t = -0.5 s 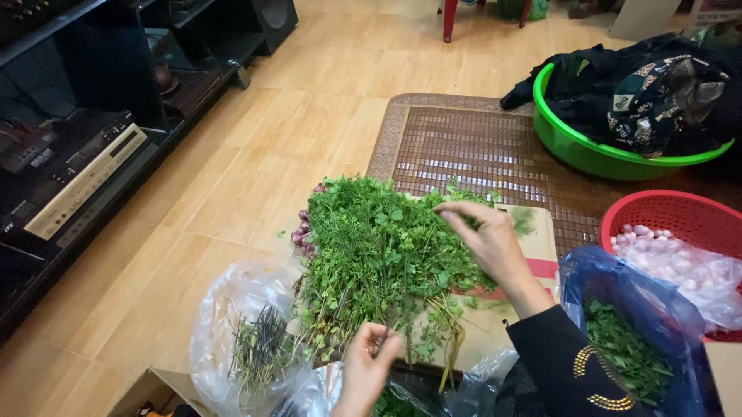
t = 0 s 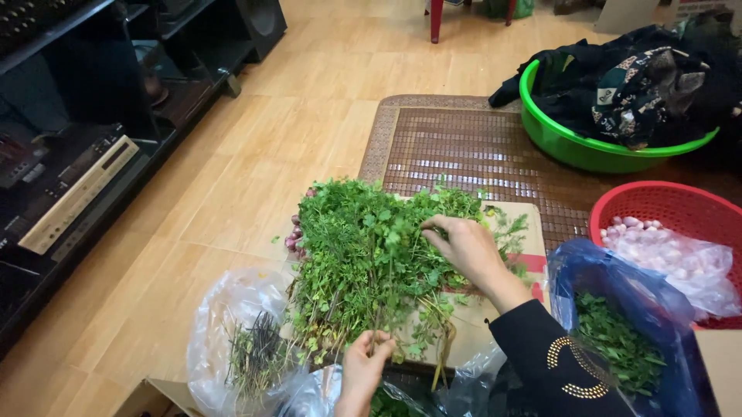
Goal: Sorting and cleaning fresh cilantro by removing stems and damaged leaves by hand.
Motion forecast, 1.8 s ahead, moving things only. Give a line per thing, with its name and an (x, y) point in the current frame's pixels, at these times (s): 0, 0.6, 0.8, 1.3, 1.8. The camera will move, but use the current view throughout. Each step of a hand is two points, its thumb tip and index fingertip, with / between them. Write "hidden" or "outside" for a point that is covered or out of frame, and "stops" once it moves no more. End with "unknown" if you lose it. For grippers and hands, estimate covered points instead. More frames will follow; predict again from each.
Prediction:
small bunch of cilantro sprigs: (380, 269) (371, 267) (369, 267) (367, 266) (360, 262)
left hand: (391, 346)/(391, 341) (373, 335)/(378, 326) (372, 332)/(376, 325) (362, 327)/(373, 320) (364, 328)/(377, 316)
right hand: (428, 234)/(425, 228) (400, 278)/(386, 260) (395, 295)/(369, 263) (371, 293)/(370, 288) (366, 284)/(374, 285)

